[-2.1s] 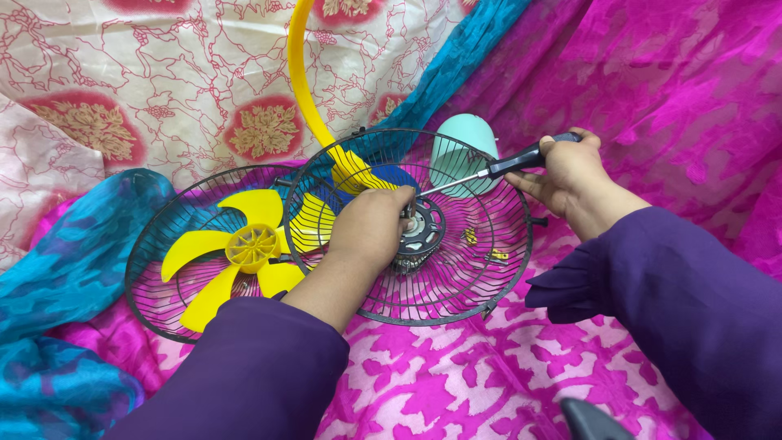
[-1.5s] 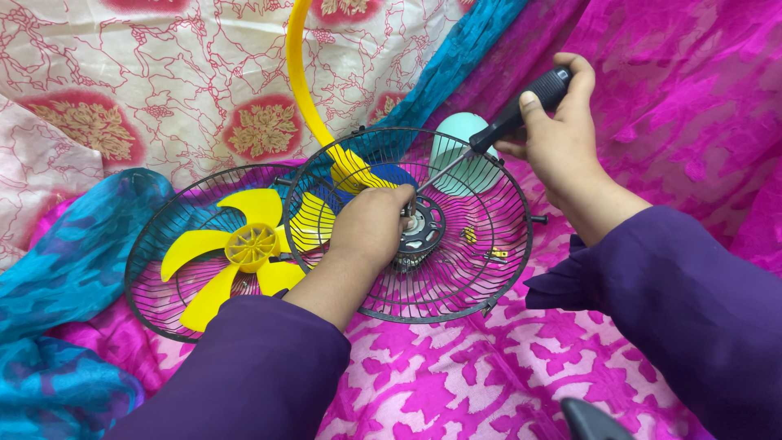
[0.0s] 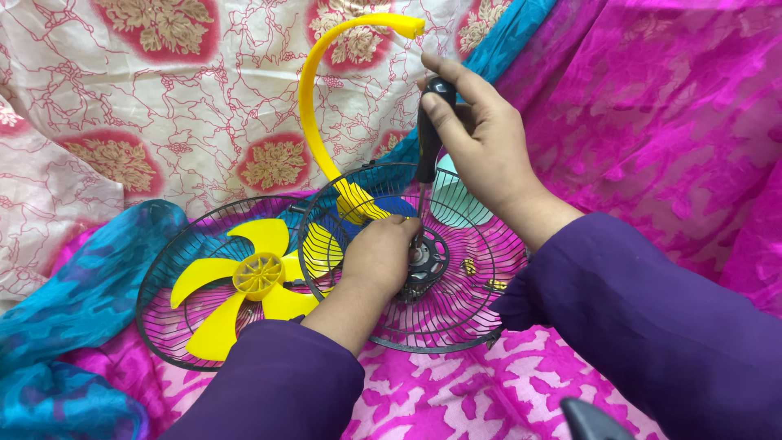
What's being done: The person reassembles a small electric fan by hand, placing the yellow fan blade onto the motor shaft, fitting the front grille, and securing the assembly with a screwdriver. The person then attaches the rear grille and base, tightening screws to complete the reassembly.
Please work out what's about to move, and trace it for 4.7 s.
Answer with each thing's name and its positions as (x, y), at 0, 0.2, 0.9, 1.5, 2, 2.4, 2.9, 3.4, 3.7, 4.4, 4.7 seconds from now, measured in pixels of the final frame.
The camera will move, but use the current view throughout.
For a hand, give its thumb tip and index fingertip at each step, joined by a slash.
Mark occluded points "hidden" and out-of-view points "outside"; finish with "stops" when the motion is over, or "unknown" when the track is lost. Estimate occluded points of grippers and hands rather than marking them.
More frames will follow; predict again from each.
right hand: (428, 107)/(429, 66) (411, 108)/(432, 76) (441, 92)/(432, 63) (415, 97)/(425, 67) (412, 97)/(431, 81) (428, 89)/(439, 71) (412, 96)/(426, 73) (400, 101)/(411, 77) (425, 82)/(415, 65) (445, 84)/(453, 67) (446, 84)/(444, 65)

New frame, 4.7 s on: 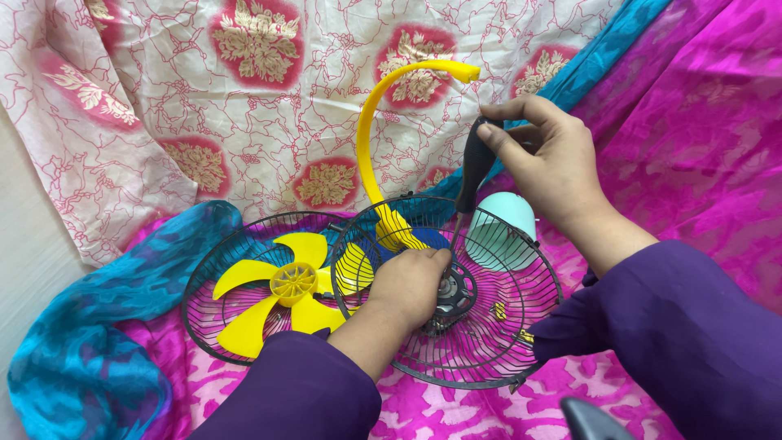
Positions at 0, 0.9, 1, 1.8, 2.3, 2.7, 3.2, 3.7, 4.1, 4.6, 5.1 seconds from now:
black-handled screwdriver: (470, 186) (467, 189) (463, 188) (470, 187) (530, 207) (539, 233) (516, 237) (532, 242) (533, 243) (518, 231) (519, 234)
fan body with motor, black rear grille and yellow arm: (447, 290) (448, 289) (448, 287) (444, 285) (446, 286) (449, 286) (459, 295) stops
left hand: (432, 281)/(441, 266) (431, 279)/(442, 265) (432, 279)/(442, 264) (431, 274)/(438, 261) (457, 314)/(438, 261) (467, 331)/(448, 255) (480, 338)/(461, 267) (484, 339)/(463, 269) (486, 339)/(461, 268) (488, 335)/(465, 269) (481, 312)/(465, 267)
right hand: (485, 133)/(487, 116) (490, 135)/(480, 113) (484, 140)/(473, 119) (475, 156)/(497, 122) (537, 187)/(590, 146) (544, 216)/(603, 165) (514, 225)/(564, 177) (536, 225)/(590, 180) (535, 223)/(589, 178) (548, 204)/(563, 156) (545, 200)/(532, 186)

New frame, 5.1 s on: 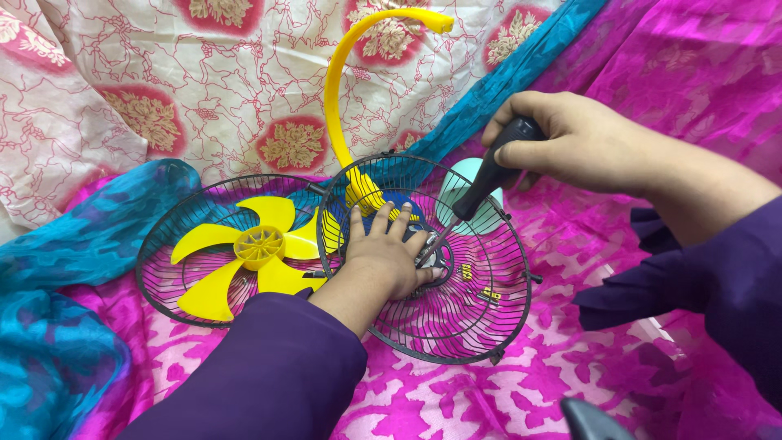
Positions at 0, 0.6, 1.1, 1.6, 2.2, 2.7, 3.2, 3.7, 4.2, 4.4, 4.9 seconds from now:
black-handled screwdriver: (477, 192) (464, 221) (457, 227) (467, 222) (457, 225) (503, 241) (540, 266) (519, 265) (535, 247) (533, 234) (517, 245)
fan body with motor, black rear grille and yellow arm: (423, 258) (421, 257) (424, 255) (425, 257) (422, 254) (424, 256) (413, 258) (383, 222) (380, 221) (387, 225) (404, 253)
left hand: (440, 273)/(426, 231) (447, 301)/(425, 228) (444, 287)/(429, 228) (448, 287)/(429, 228) (445, 281)/(428, 227) (440, 289)/(433, 229) (418, 258)/(417, 243) (384, 212)/(370, 209) (388, 207)/(384, 204) (394, 209)/(388, 207) (410, 251)/(410, 235)
right hand: (502, 157)/(491, 144) (487, 228)/(477, 208) (474, 240)/(489, 207) (491, 233)/(468, 206) (483, 220)/(482, 214) (494, 247)/(526, 232) (520, 260)/(547, 290) (508, 271)/(510, 247) (533, 240)/(536, 227) (532, 230)/(538, 211) (509, 251)/(521, 225)

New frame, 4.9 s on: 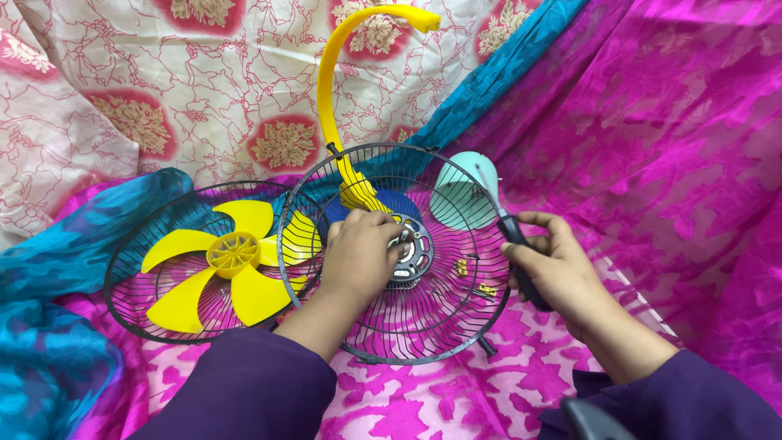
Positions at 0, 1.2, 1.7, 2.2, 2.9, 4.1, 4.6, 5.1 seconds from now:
black-handled screwdriver: (514, 240) (388, 320) stops
yellow five-blade fan propeller: (233, 253) (233, 253) (233, 253) (235, 245) (222, 231) (213, 86) (335, 187) (357, 216)
fan body with motor, black rear grille and yellow arm: (398, 252) (375, 242) (358, 238) (362, 233) (362, 231) (366, 228) (368, 263) (368, 263)
left hand: (404, 250)/(404, 233) (383, 237)/(370, 227) (328, 235)/(325, 215) (261, 261)/(224, 225) (210, 253)/(207, 218) (256, 117)/(282, 99) (341, 214)/(371, 212) (365, 244)/(385, 248)
right hand: (505, 247)/(518, 220) (482, 206)/(476, 181) (360, 269)/(355, 210) (348, 272)/(356, 218) (352, 265)/(363, 216) (359, 255)/(384, 184) (442, 168)/(403, 177) (420, 224)/(405, 217)

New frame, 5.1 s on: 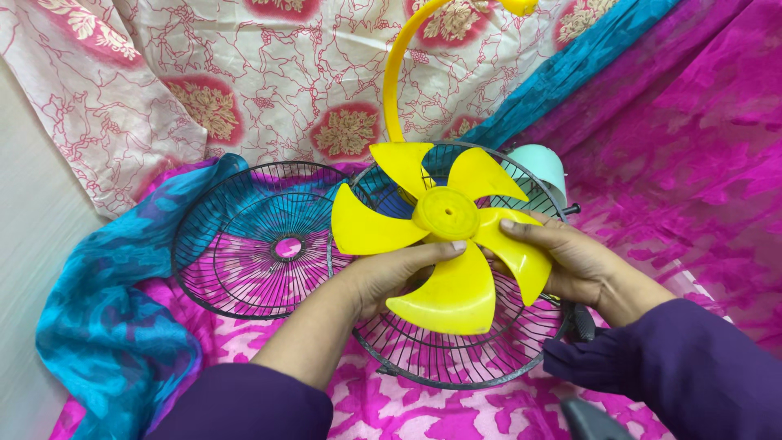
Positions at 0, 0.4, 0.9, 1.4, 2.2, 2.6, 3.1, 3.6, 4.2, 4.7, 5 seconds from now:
yellow five-blade fan propeller: (446, 214) (447, 261) (500, 236) (514, 220) (449, 248) (459, 246) (458, 252) (457, 241) (452, 241) stops
left hand: (455, 242)/(466, 246) (459, 286)/(450, 258) (451, 284)/(458, 259) (393, 223)/(444, 241) (332, 207)/(355, 207) (384, 230)/(378, 218) (390, 264)/(387, 260) (389, 269)/(393, 261) (403, 281)/(369, 260) (435, 285)/(394, 213) (442, 290)/(399, 223)
right hand: (508, 224)/(486, 216) (498, 296)/(491, 277) (509, 250)/(528, 209) (534, 219)/(546, 201) (468, 228)/(459, 217) (463, 214)/(450, 206) (501, 252)/(496, 203) (501, 252)/(484, 214) (492, 238)/(469, 213) (499, 241)/(470, 218) (486, 239)/(459, 216)

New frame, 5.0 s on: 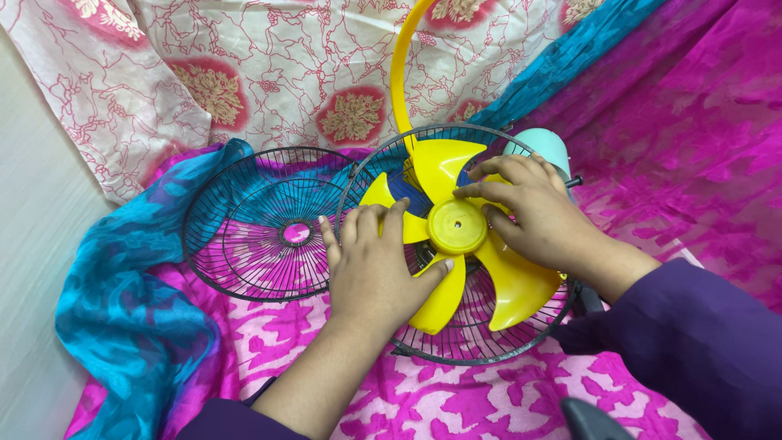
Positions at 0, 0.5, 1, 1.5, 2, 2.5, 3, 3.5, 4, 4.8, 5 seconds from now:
yellow five-blade fan propeller: (457, 226) (452, 232) (455, 231) (475, 227) (474, 227) (477, 227) (479, 232) (479, 228) (484, 232) (470, 217) (475, 223)
fan body with motor, black rear grille and yellow arm: (455, 243) (458, 244) (456, 245) (464, 238) (467, 239) stops
left hand: (446, 269)/(402, 203) (442, 287)/(419, 237) (424, 256)/(395, 214) (371, 237)/(376, 250) (361, 227)/(378, 229) (377, 230)/(382, 224) (366, 235)/(375, 234) (371, 235)/(374, 226) (370, 237)/(374, 230) (363, 224)/(381, 231) (366, 212)/(379, 220)
right hand: (490, 219)/(463, 195) (465, 247)/(448, 227) (461, 237)/(454, 206) (500, 234)/(516, 198) (485, 294)/(506, 301) (443, 181)/(454, 197) (526, 274)/(546, 272) (421, 196)/(416, 197) (524, 227)/(549, 235) (561, 186)/(598, 155) (572, 216)/(564, 220)

